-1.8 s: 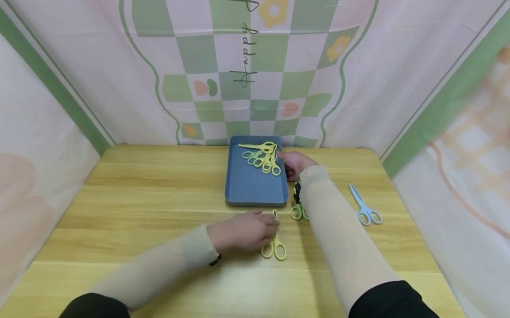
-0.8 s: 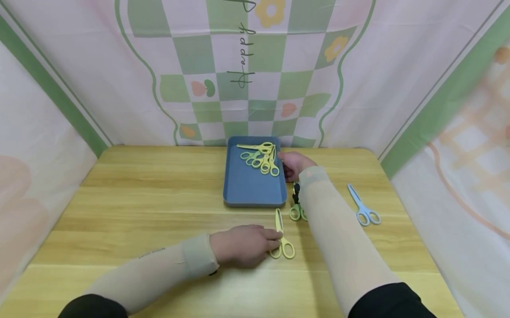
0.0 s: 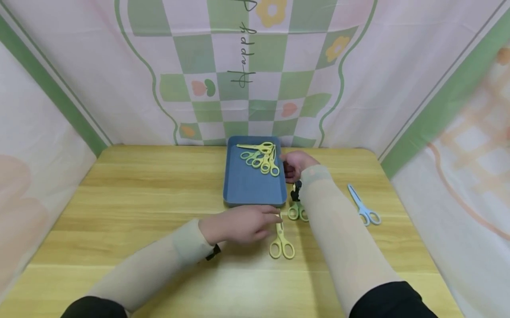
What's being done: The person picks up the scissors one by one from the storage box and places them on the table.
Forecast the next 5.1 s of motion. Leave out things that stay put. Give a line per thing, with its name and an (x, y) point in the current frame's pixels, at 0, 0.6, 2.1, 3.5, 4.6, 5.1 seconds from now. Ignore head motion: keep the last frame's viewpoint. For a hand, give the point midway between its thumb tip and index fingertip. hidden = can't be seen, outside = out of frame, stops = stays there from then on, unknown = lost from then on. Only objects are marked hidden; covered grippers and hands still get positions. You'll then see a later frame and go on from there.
yellow craft scissors: (258, 147) (258, 147) (264, 147) (259, 159) (253, 164) (255, 161)
left hand: (288, 226) (278, 179) (274, 152) (268, 158) (265, 162) (265, 162)

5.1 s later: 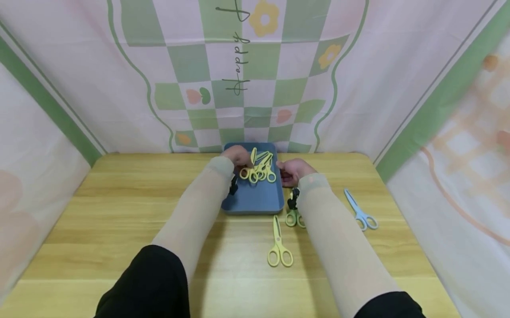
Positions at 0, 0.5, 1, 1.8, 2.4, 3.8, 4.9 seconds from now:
yellow craft scissors: (251, 167) (248, 169) (248, 183) (240, 229) (244, 244) (252, 245) (256, 245)
left hand: (261, 168) (258, 167) (257, 179) (251, 225) (253, 241) (259, 239) (260, 241)

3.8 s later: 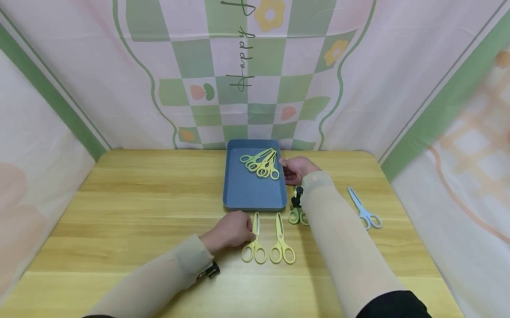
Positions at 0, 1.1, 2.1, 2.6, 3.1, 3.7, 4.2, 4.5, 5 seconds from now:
yellow craft scissors: (262, 163) (262, 163) (262, 163) (262, 163) (262, 163) (268, 158) stops
left hand: (262, 237) (263, 239) (269, 228) (277, 166) (278, 162) (274, 171) stops

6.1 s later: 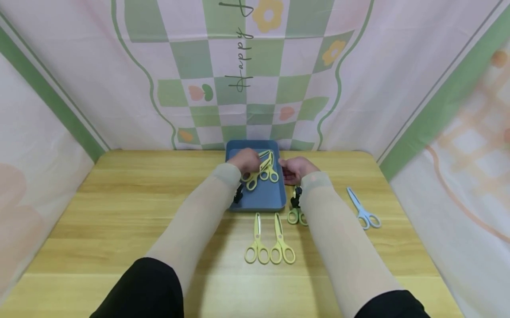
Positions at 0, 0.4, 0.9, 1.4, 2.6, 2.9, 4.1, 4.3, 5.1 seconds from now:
yellow craft scissors: (256, 174) (253, 174) (253, 180) (243, 198) (226, 239) (226, 241) (227, 242) (229, 242) (232, 242)
left hand: (266, 167) (266, 166) (266, 173) (254, 190) (235, 230) (235, 234) (235, 236) (236, 235) (239, 236)

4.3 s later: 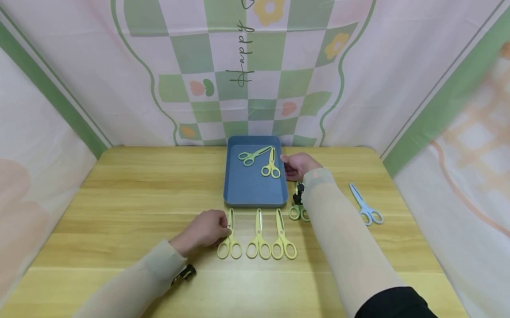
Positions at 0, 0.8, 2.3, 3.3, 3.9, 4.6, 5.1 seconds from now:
yellow craft scissors: (271, 164) (271, 164) (271, 164) (271, 164) (273, 168) (275, 171) (275, 179)
left hand: (237, 231) (240, 232) (261, 155) (272, 143) (279, 147) (285, 155) (288, 170)

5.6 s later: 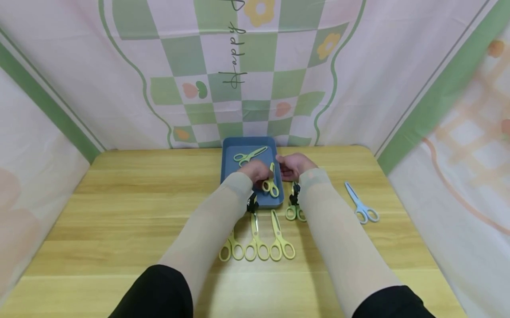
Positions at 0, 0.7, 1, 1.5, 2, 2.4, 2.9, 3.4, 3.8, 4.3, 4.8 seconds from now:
yellow craft scissors: (271, 182) (271, 185) (267, 180) (257, 176) (252, 182) (235, 184) (205, 186) (200, 195) (201, 196) (206, 198) (210, 198)
left hand: (282, 177) (280, 181) (278, 176) (267, 175) (261, 180) (244, 181) (216, 182) (209, 192) (209, 194) (213, 196) (217, 195)

